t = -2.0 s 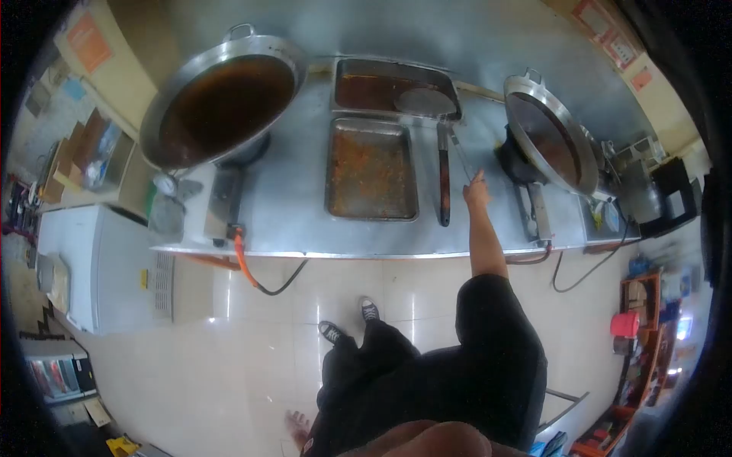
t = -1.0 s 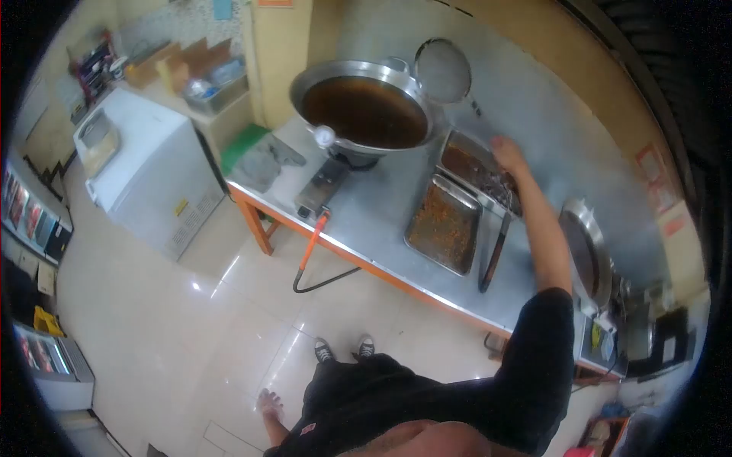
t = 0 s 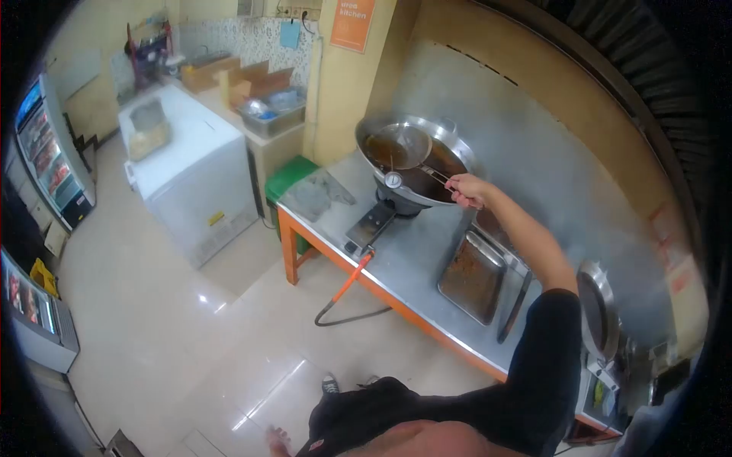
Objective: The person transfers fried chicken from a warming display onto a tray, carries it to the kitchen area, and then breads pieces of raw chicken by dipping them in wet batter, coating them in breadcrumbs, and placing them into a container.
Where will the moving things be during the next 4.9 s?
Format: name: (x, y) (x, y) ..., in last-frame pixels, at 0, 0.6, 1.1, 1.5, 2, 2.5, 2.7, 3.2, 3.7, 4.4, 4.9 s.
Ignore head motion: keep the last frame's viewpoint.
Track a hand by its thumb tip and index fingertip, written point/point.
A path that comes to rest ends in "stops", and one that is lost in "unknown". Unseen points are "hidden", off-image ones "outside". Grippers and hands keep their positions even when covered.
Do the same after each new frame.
long-handled mesh skimmer: (409, 154) (448, 148) (474, 134) (446, 137) (538, 178) (528, 228) (528, 226) (539, 262) hidden hidden hidden
left hand: (266, 420)/(268, 419) (266, 422)/(269, 421) (264, 423)/(267, 423) (256, 414)/(260, 413) (267, 415)/(270, 414) (275, 396)/(274, 395) (282, 396)/(279, 395) (291, 400)/(293, 399) (270, 419)/(270, 418) (175, 398)/(177, 395) outside
right hand: (451, 184)/(447, 189) (469, 186)/(466, 188) (490, 182)/(485, 182) (470, 189)/(462, 185) (542, 227)/(539, 220) (541, 268)/(539, 265) (546, 267)/(545, 263) (530, 309)/(540, 304) (517, 325)/(516, 320) (186, 271)/(179, 265) (68, 362)/(69, 366)

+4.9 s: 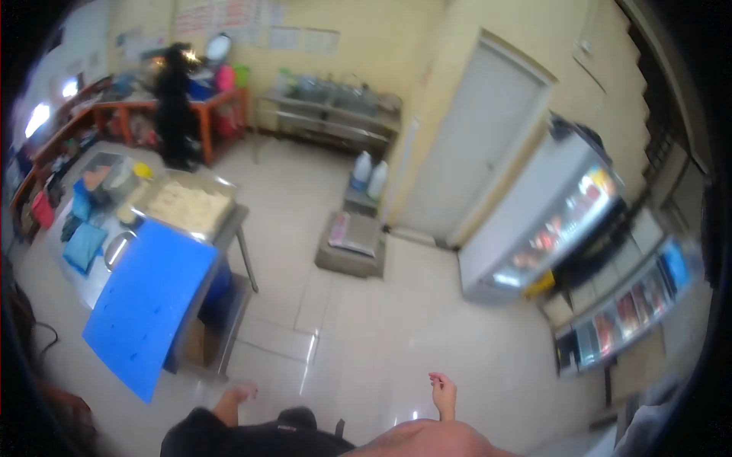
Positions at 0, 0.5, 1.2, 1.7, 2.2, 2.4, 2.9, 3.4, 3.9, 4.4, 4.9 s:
left hand: (255, 391)/(258, 393) (264, 306)/(267, 306) (223, 97)/(218, 98) (194, 93)/(193, 93) (188, 106)/(187, 106) (194, 118)/(193, 118) (202, 142)/(200, 141) (202, 142)/(198, 145) (186, 141)/(181, 145) stops
right hand: (438, 378)/(435, 374) (411, 122)/(409, 119) (344, 32)/(341, 26) (295, 30)/(291, 23) (282, 20)/(280, 16) (264, 23)/(261, 20) (226, 37)/(223, 35) (198, 45)/(196, 43) (196, 41)/(196, 40) (194, 40)/(193, 39) (184, 42)/(183, 43)

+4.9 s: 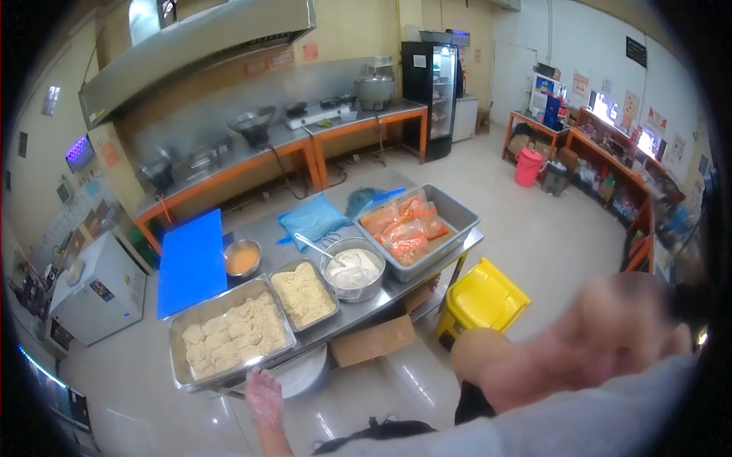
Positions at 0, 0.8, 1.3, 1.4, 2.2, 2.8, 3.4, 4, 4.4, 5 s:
left hand: (249, 377)/(257, 370) (259, 371)/(266, 365) (261, 370)/(269, 366) (261, 371)/(269, 366) (304, 335)/(309, 334) (340, 287)/(343, 286) (345, 276)/(347, 274) (340, 274)/(342, 277) (313, 285)/(303, 285) (309, 280)/(305, 274)

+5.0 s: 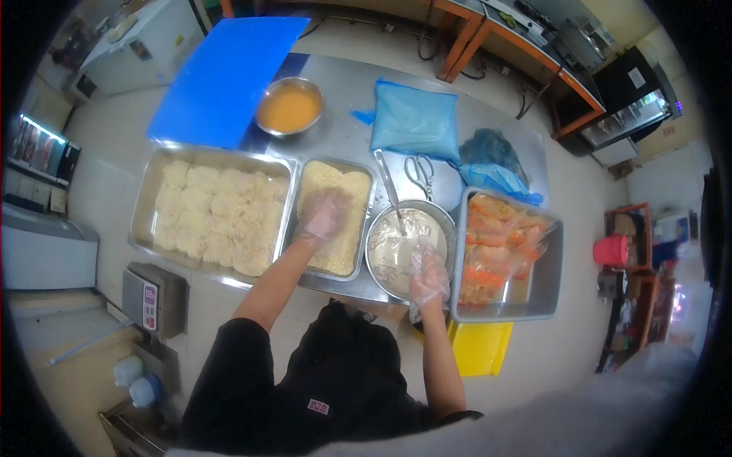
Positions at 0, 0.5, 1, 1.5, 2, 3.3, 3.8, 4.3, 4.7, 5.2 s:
left hand: (349, 216)/(350, 199) (348, 235)/(338, 210) (326, 190)/(321, 197) (533, 353)/(532, 353) (549, 353)/(547, 337) (344, 207)/(340, 193) (357, 200)/(353, 198) (361, 190)/(360, 193) (552, 350)/(547, 346) (383, 255)/(386, 251)
right hand: (414, 259)/(423, 242) (411, 259)/(422, 243) (408, 261)/(419, 244) (418, 264)/(426, 246) (409, 261)/(420, 243) (414, 260)/(431, 246) (411, 259)/(427, 245) (408, 263)/(423, 244) (410, 262)/(424, 242) (390, 271)/(390, 266)

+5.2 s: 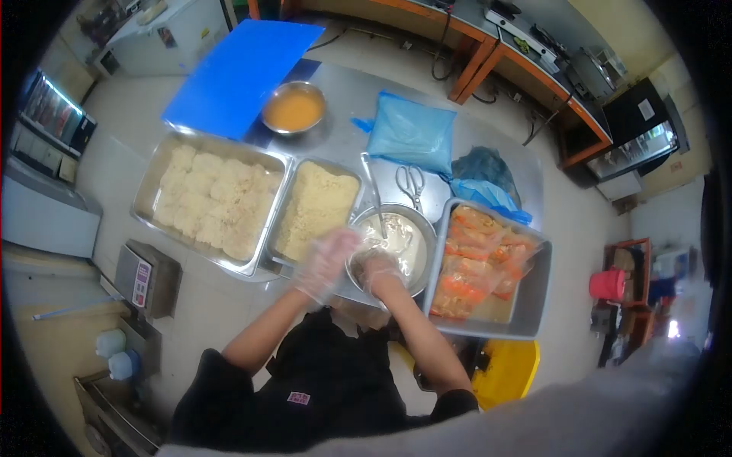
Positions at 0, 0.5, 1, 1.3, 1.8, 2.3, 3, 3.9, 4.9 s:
battered raw chicken piece: hidden (384, 251) (381, 271) (386, 249) (392, 256) (389, 258) (384, 254) (387, 242) (308, 206)
left hand: (353, 246)/(357, 244) (297, 236)/(298, 236) (299, 239)/(299, 238) (299, 241)/(298, 238) (299, 237)/(300, 236) (331, 229)/(333, 209) (334, 237)/(332, 211) (306, 264)/(287, 228) (315, 228)/(294, 209)
right hand: (367, 270)/(368, 266) (383, 254)/(387, 251) (381, 270)/(383, 268) (380, 248)/(384, 250) (379, 255)/(387, 253) (377, 258)/(387, 254) (381, 258)/(392, 251) (371, 237)/(390, 236) (375, 257)/(387, 243)

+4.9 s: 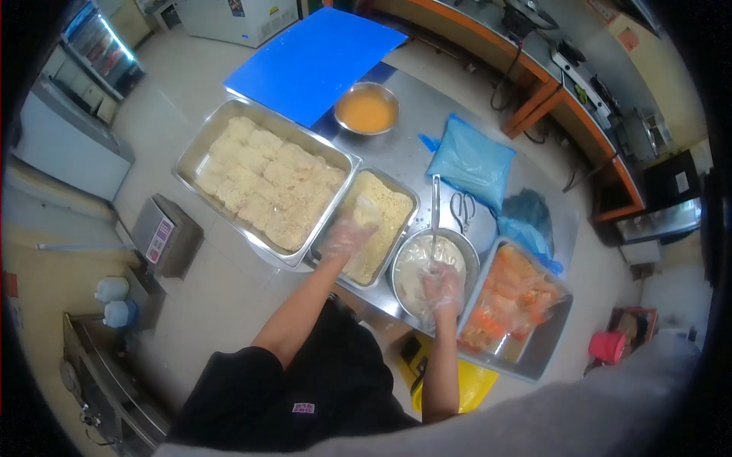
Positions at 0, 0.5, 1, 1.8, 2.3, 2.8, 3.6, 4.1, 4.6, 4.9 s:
battered raw chicken piece: (367, 211) hidden hidden (374, 221) stops
left hand: (369, 235)/(351, 211) (356, 229)/(347, 205) (385, 233)/(380, 202) (371, 227)/(376, 209) (392, 209)/(387, 198) (368, 242)/(348, 214) (397, 230)/(391, 200) (372, 236)/(382, 214) (393, 215)/(396, 193) (391, 217)/(398, 203)

